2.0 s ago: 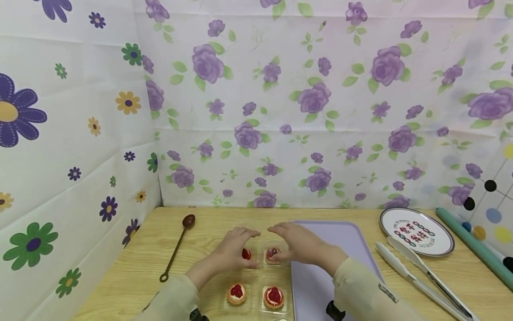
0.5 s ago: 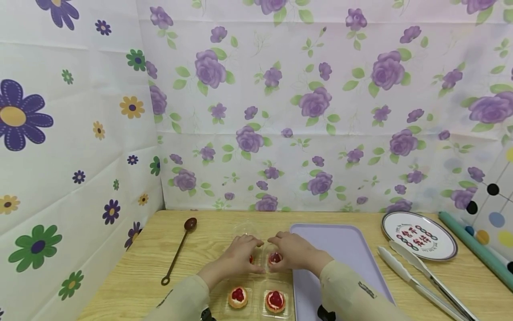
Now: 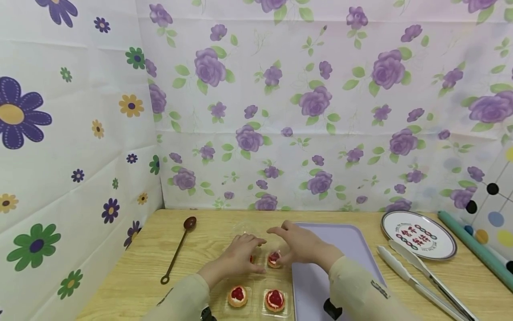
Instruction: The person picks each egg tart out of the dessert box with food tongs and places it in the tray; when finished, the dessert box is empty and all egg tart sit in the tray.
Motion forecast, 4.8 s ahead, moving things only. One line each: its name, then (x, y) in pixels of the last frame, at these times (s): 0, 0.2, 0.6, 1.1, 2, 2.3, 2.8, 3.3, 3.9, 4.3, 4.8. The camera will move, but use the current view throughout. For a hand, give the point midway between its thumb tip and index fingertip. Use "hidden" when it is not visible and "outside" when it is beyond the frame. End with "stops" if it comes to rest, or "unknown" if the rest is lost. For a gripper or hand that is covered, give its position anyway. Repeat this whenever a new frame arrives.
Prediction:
clear plastic dessert box lid: (277, 249) (277, 244) (277, 236) (279, 228) (276, 231) stops
right hand: (268, 244) (271, 241) (276, 234) (276, 219) (273, 225) (274, 228) (274, 229) (279, 227) (290, 224) (294, 224) (303, 232)

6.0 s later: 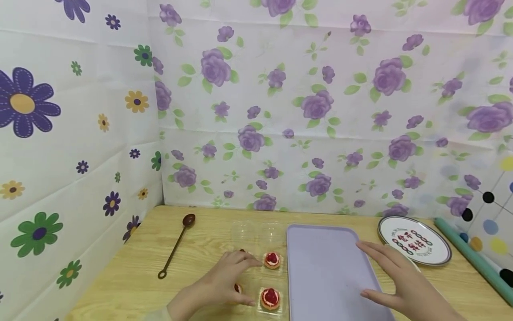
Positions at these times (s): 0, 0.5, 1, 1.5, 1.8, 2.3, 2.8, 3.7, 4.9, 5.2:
white-tipped metal food tongs: (418, 280) (418, 280) (418, 280) (418, 280) (418, 280) (418, 280) (418, 280) (422, 281) (422, 271) (417, 265)
left hand: (257, 279) (256, 284) (259, 289) (261, 290) stops
right hand: (353, 264) (372, 271) (386, 270) (402, 274) (404, 274) (408, 277) (415, 279) (420, 288) (417, 274) (415, 269)

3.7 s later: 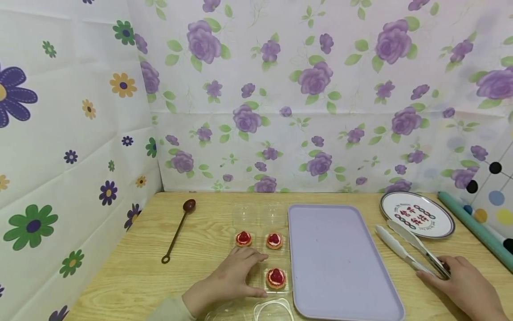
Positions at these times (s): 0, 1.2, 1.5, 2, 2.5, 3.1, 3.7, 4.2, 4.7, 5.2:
white-tipped metal food tongs: (425, 259) (425, 249) (420, 244) (416, 241) (406, 244) (382, 257) (340, 269) (321, 272) (315, 268) (313, 267)
right hand: (421, 264) (419, 250) (417, 246) (414, 243) (400, 245) (373, 255) (335, 265) (321, 266) (316, 264) (314, 265)

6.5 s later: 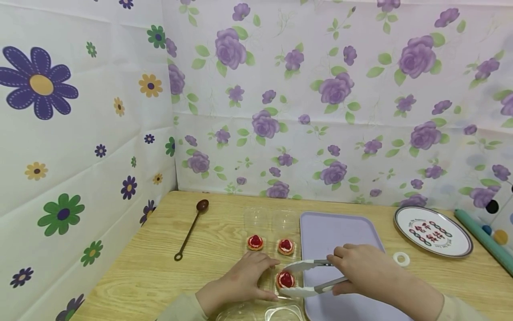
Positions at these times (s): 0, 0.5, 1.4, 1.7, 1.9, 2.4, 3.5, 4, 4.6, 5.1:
white-tipped metal food tongs: (330, 275) (335, 271) (371, 266) (384, 271) (392, 278) (404, 289) (409, 286) (393, 267) (359, 260) (328, 257)
egg tart with red berries: (286, 281) (289, 275) (315, 263) (326, 266) (334, 270) (346, 280) (348, 285) stops
left hand: (276, 276) (276, 276) (276, 276) (276, 276) (276, 276) (276, 276) (276, 276) (273, 269) (253, 267) (243, 270)
right hand: (326, 275) (329, 270) (363, 270) (376, 275) (383, 281) (396, 292) (402, 284) (382, 268) (350, 259) (323, 256)

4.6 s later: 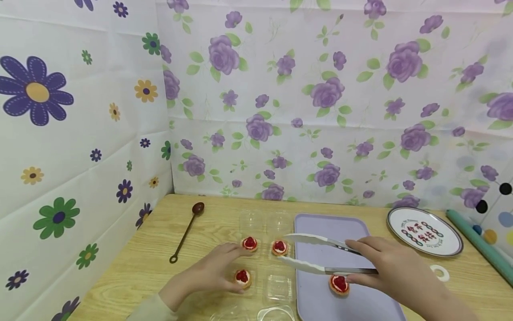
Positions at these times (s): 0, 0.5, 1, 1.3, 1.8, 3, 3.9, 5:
white-tipped metal food tongs: (348, 259) (318, 257) (297, 264) (291, 268) (286, 270) (276, 262) stops
left hand: (247, 268) (236, 271) stops
right hand: (339, 259) (313, 256) (292, 264) (287, 266) (284, 269) (278, 270) stops

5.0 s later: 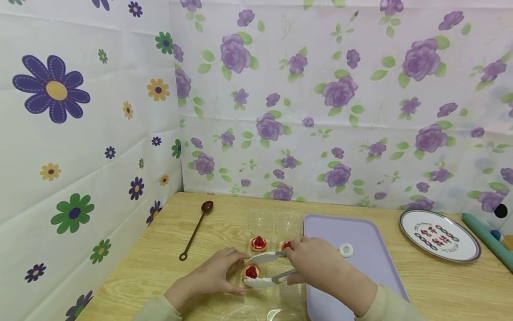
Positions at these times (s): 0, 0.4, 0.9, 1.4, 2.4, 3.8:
white-tipped metal food tongs: (287, 264) (291, 261) (309, 255) (336, 254) (374, 278) (387, 293)
egg tart with red berries: (252, 273) (251, 267) (263, 258) (283, 251) (317, 270) (324, 286)
right hand: (288, 269) (289, 263) (304, 256) (327, 254) (366, 280) (380, 294)

